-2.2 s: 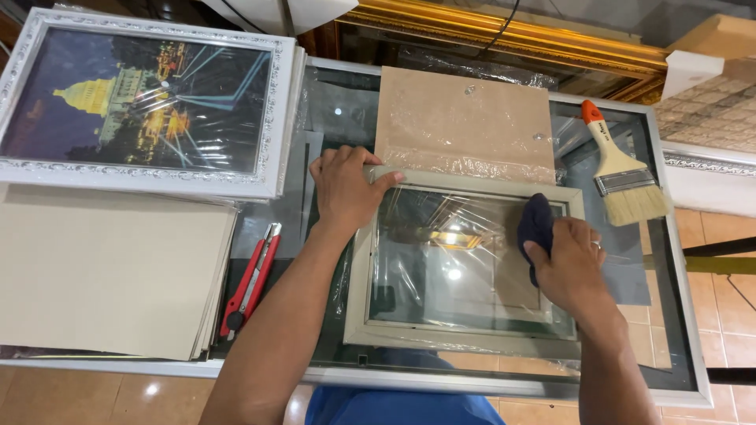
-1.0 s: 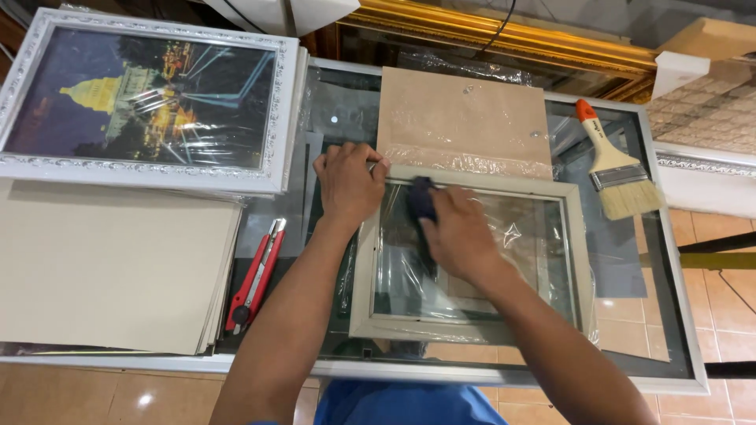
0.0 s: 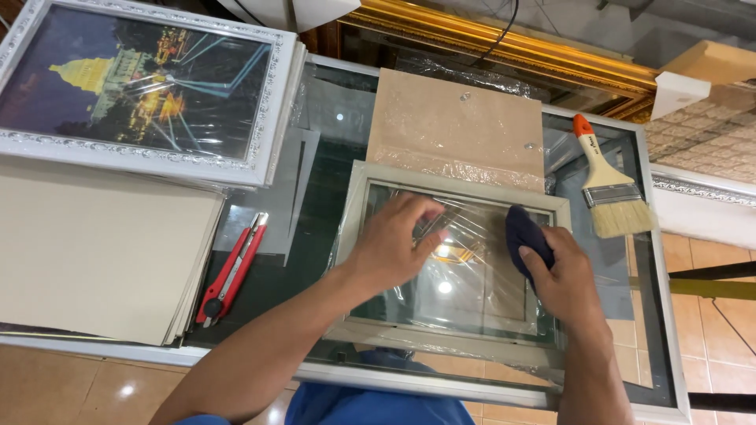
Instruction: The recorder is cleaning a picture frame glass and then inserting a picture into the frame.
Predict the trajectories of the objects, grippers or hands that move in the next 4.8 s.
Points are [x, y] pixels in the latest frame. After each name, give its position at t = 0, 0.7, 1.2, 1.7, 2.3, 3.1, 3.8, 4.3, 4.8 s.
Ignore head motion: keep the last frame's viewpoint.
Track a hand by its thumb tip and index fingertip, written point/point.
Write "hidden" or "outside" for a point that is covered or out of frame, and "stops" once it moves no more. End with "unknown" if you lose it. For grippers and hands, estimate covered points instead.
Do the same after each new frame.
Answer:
dark navy cleaning cloth: [527, 240] [475, 265] [479, 275] [487, 269] [462, 245] [523, 230] [399, 208] [461, 247] [530, 272]
left hand: [444, 234]/[441, 211] [475, 292]/[471, 228] [483, 288]/[455, 233] [488, 273]/[484, 225] [467, 245]/[451, 219] [534, 247]/[530, 214] [398, 230]/[388, 178] [464, 254]/[459, 215] [538, 245]/[524, 241]
right hand: [522, 251]/[527, 236] [493, 303]/[505, 248] [494, 292]/[497, 258] [488, 295]/[500, 272] [513, 265]/[520, 222] [549, 217]/[546, 204] [545, 222]/[545, 205] [551, 217]/[548, 204] [558, 216]/[549, 203]

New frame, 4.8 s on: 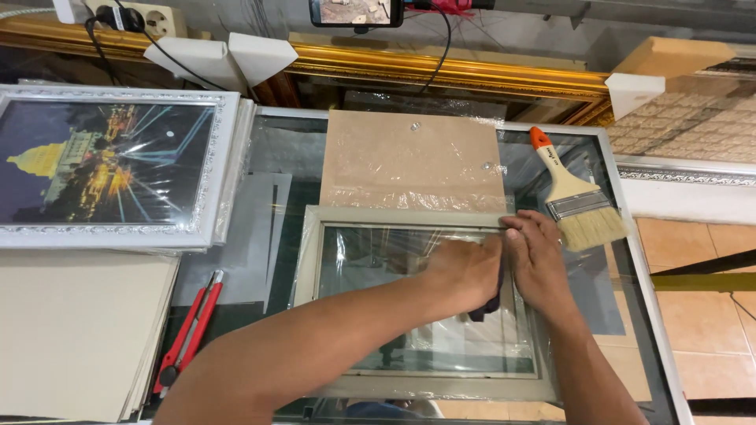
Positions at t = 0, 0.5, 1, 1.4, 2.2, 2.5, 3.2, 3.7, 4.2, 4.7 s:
dark navy cleaning cloth: [491, 295] [358, 286] [518, 300] [413, 291] [513, 311] [356, 314] [493, 319] [405, 308] [401, 291] [479, 274]
left hand: [493, 267]/[482, 263] [355, 288]/[341, 263] [518, 264]/[511, 262] [409, 291]/[399, 273] [503, 286]/[498, 277] [357, 324]/[341, 299] [491, 330]/[489, 314] [402, 315]/[397, 297] [393, 287]/[386, 277] [476, 257]/[474, 255]
right hand: [512, 232]/[503, 220] [511, 233]/[503, 220] [540, 225]/[505, 217] [527, 227]/[506, 221] [530, 223]/[505, 218] [514, 223]/[507, 215] [511, 223]/[502, 210] [521, 218]/[506, 212] [526, 221]/[504, 213] [538, 218]/[506, 212]

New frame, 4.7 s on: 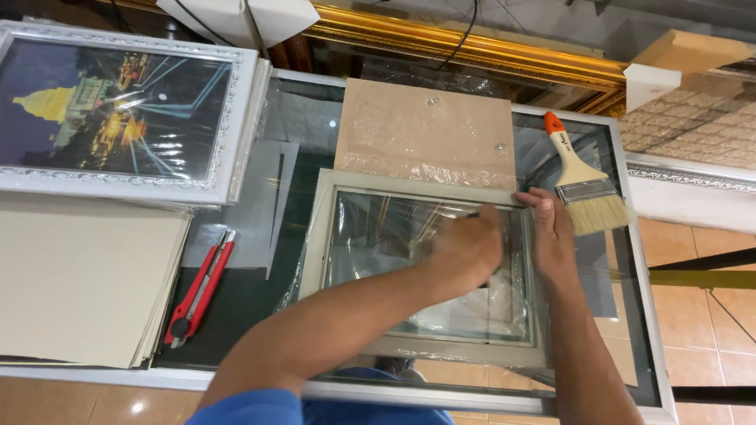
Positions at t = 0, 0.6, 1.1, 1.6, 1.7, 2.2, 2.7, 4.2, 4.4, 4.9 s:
dark navy cleaning cloth: [487, 250] [367, 237] [501, 247] [426, 231] [481, 238] [372, 232] [516, 237] [364, 271] [430, 305] [509, 228]
left hand: [486, 233]/[484, 232] [372, 236]/[344, 216] [497, 239]/[480, 223] [424, 226]/[409, 202] [479, 224]/[468, 212] [378, 236]/[355, 213] [516, 239]/[515, 233] [369, 287]/[351, 241] [419, 344]/[416, 275] [323, 173]/[321, 167]
right hand: [550, 199]/[518, 193] [542, 200]/[516, 192] [546, 201]/[515, 194] [552, 197]/[516, 193] [555, 196]/[519, 192] [548, 197]/[516, 193] [552, 196]/[520, 190] [512, 214]/[523, 184] [418, 337]/[419, 263] [497, 245]/[523, 219]

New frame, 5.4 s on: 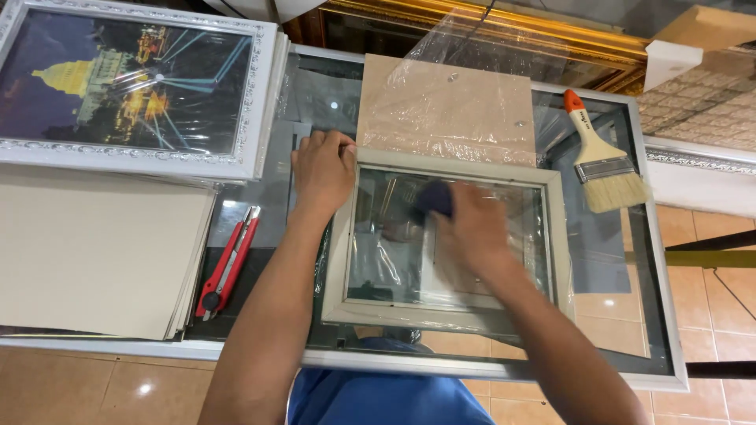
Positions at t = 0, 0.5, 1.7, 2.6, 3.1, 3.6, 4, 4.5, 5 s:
dark navy cleaning cloth: [435, 199] [395, 191] [405, 277] [426, 266] [415, 275] [429, 236] [516, 205] [497, 216] [465, 225]
right hand: [437, 216]/[449, 193] [399, 205]/[403, 182] [427, 296]/[404, 266] [448, 284]/[433, 264] [441, 299]/[420, 268] [440, 262]/[440, 227] [513, 212]/[528, 200] [501, 231]/[503, 205] [472, 239]/[471, 214]

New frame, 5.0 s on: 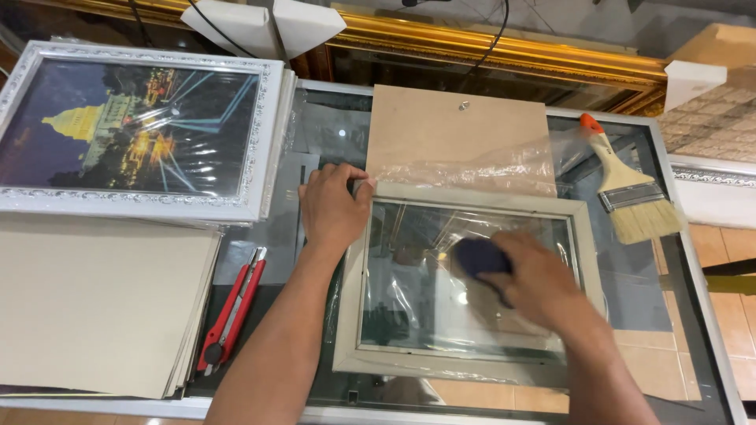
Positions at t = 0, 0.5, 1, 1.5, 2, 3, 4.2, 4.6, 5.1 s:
dark navy cleaning cloth: [481, 260] [423, 303] [548, 235] [476, 253] [480, 243] [505, 292] [546, 229] [421, 299] [422, 298]
right hand: [489, 275]/[487, 247] [441, 327]/[435, 301] [539, 246]/[564, 232] [478, 269]/[483, 243] [480, 261]/[494, 238] [528, 317]/[505, 284] [539, 238]/[561, 225] [458, 324]/[423, 285] [462, 325]/[422, 286]

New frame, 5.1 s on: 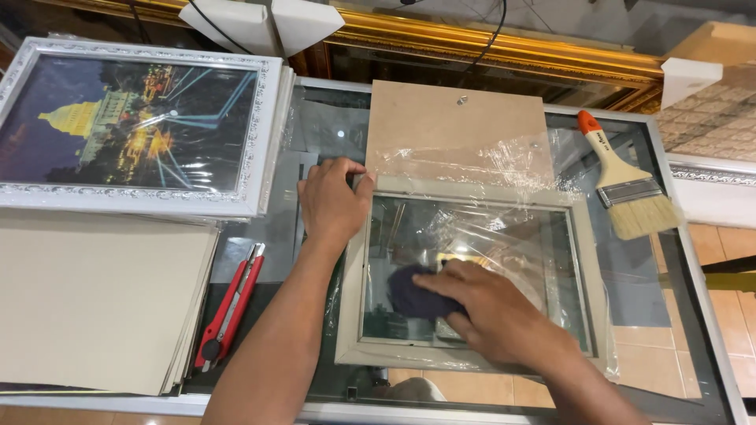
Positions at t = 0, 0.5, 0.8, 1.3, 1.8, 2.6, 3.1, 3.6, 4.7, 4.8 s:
dark navy cleaning cloth: [419, 293] [428, 313] [516, 237] [407, 211] [387, 270] [462, 231] [433, 225] [390, 263] [516, 236] [515, 237]
right hand: [460, 320]/[420, 281] [470, 333]/[428, 300] [523, 256]/[531, 225] [426, 233]/[419, 199] [417, 284]/[397, 255] [461, 259]/[480, 237] [437, 249]/[455, 225] [398, 292]/[405, 260] [503, 243]/[530, 225] [503, 245]/[530, 226]

